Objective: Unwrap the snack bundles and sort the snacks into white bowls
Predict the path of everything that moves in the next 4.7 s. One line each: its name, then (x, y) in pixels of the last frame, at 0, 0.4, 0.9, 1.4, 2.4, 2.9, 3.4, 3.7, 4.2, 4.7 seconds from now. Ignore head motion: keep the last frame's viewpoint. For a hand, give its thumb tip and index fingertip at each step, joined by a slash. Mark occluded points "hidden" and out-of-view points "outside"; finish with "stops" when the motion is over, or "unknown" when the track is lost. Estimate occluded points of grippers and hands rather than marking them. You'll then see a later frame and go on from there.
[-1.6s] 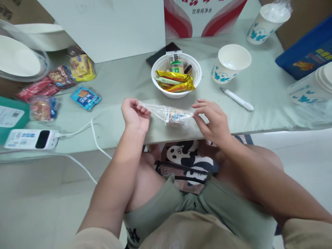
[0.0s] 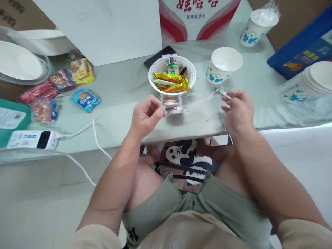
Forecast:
white-wrapped biscuit packets: (173, 106) (172, 113) (173, 115) (173, 117) (183, 105) (183, 108) (181, 110) (189, 110) (216, 54) (171, 39)
clear plastic wrap: (193, 107) (165, 132) (165, 130) (164, 130) (169, 125) (168, 126) (167, 126) (169, 123) (179, 126) (177, 120)
left hand: (168, 107)/(161, 112) (157, 102)/(154, 104) (160, 106)/(161, 108) (159, 100)/(155, 104) (154, 99)/(152, 102) (163, 100)/(159, 106) (164, 102)/(161, 108) (157, 108)/(156, 111) stops
right hand: (228, 98)/(231, 96) (181, 119)/(173, 109) (177, 128)/(165, 108) (176, 124)/(168, 108) (180, 114)/(180, 95) (174, 116)/(178, 96) (180, 114)/(178, 100) (191, 110)/(191, 97) (213, 61)/(220, 33) (165, 45)/(166, 25)

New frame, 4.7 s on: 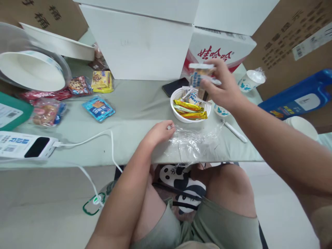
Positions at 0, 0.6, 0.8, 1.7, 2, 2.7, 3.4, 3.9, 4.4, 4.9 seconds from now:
white-wrapped biscuit packets: (200, 80) (189, 103) stops
clear plastic wrap: (193, 145) (191, 144) (192, 143) (193, 150) (192, 150) (201, 141) (202, 141) (212, 146) (204, 139) (204, 140)
left hand: (174, 130)/(173, 132) (175, 133)/(176, 135) (178, 131)/(176, 133) (173, 121)/(172, 127) (171, 120)/(168, 126) (180, 120)/(176, 126) (198, 163)/(208, 156) (184, 145)/(185, 147) (185, 131)/(181, 123) (176, 133)/(174, 127)
right hand: (198, 84)/(200, 71) (212, 96)/(210, 91) (213, 102)/(213, 99) (217, 169)/(214, 171) (220, 153)/(217, 143) (221, 121)/(224, 115) (217, 175)/(210, 161) (241, 143)/(238, 143) (231, 136)/(233, 133) (223, 148)/(223, 138)

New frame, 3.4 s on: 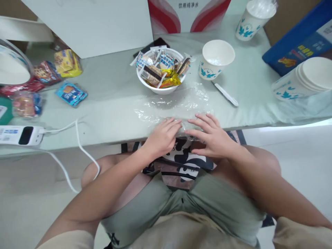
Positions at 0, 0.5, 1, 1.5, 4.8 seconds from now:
clear plastic wrap: (175, 113) (180, 116) (179, 110) (176, 111) (194, 109)
left hand: (172, 136)/(185, 128) (147, 118)/(150, 120) (152, 104)/(150, 97) (150, 108)/(147, 102) (183, 125)/(191, 118)
right hand: (192, 146)/(184, 133) (215, 107)/(215, 109) (212, 102)/(216, 98) (195, 117)/(192, 104) unknown

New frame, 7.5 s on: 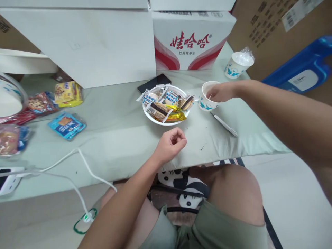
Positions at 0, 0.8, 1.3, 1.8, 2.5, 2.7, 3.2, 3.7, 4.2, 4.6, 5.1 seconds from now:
blue snack packets: (67, 126) (67, 126) (68, 127) (114, 133) (184, 143) (183, 139) (180, 139) (181, 142) (179, 144) (174, 147) (174, 143)
clear plastic wrap: hidden hidden hidden hidden (186, 144) (185, 139) (181, 139) (182, 143) (180, 144) (161, 143) (175, 144)
white utility knife: (225, 124) hidden hidden hidden (222, 122) (224, 120) (199, 140) (220, 130) (224, 132) stops
left hand: (188, 141)/(183, 142) (93, 129)/(96, 143) (63, 136)/(85, 148) (177, 195)/(158, 197) (190, 148)/(181, 134) (188, 146)/(177, 126) (181, 146)/(176, 127) (175, 143)/(175, 139) (174, 139)/(174, 140) (149, 132)/(145, 129) (147, 135)/(143, 127)
right hand: (213, 100)/(209, 101) (101, 120)/(111, 121) (64, 134)/(60, 119) unknown

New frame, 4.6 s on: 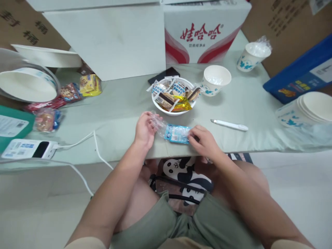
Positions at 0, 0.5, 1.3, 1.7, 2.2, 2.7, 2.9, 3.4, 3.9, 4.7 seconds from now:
blue snack packets: (178, 133) (178, 131) (177, 135) (178, 135) (176, 138) (176, 131) (175, 133) (191, 132) (186, 76) hidden
clear plastic wrap: (166, 129) (181, 130) (172, 130) (171, 132) (170, 131) (167, 128) (166, 131) (172, 132) (180, 135) (186, 139)
left hand: (155, 117)/(152, 114) (154, 120)/(151, 113) (160, 116)/(160, 124) (157, 115)/(158, 123) (161, 115)/(162, 123) (153, 107)/(154, 111) (156, 107)/(155, 114) (150, 110)/(150, 115) (154, 111)/(153, 120) (161, 108)/(156, 108)
right hand: (189, 134)/(189, 139) (209, 128)/(210, 131) (190, 137)/(184, 135) (187, 146)/(191, 151) (185, 135)/(175, 128) (181, 137)/(176, 131) (181, 138)/(175, 131) (190, 138)/(188, 138) (179, 86)/(180, 66) unknown

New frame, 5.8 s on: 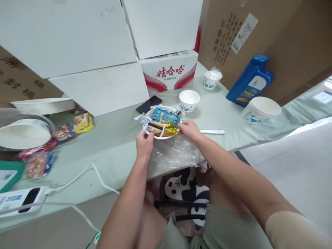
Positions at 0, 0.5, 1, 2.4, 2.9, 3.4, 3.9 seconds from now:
clear plastic wrap: (175, 154) (175, 154) (190, 153) (190, 144) (173, 142) (172, 144) (173, 146)
white plastic snack bowl: (162, 124) (222, 110) hidden (221, 103) stops
left hand: (153, 133)/(153, 133) (183, 130)/(180, 133) (183, 126)/(180, 129) (182, 128)/(180, 130) (151, 126)/(151, 130) (158, 130)/(158, 135) (156, 147)/(151, 135)
right hand: (176, 126)/(179, 129) (235, 122)/(237, 119) unknown

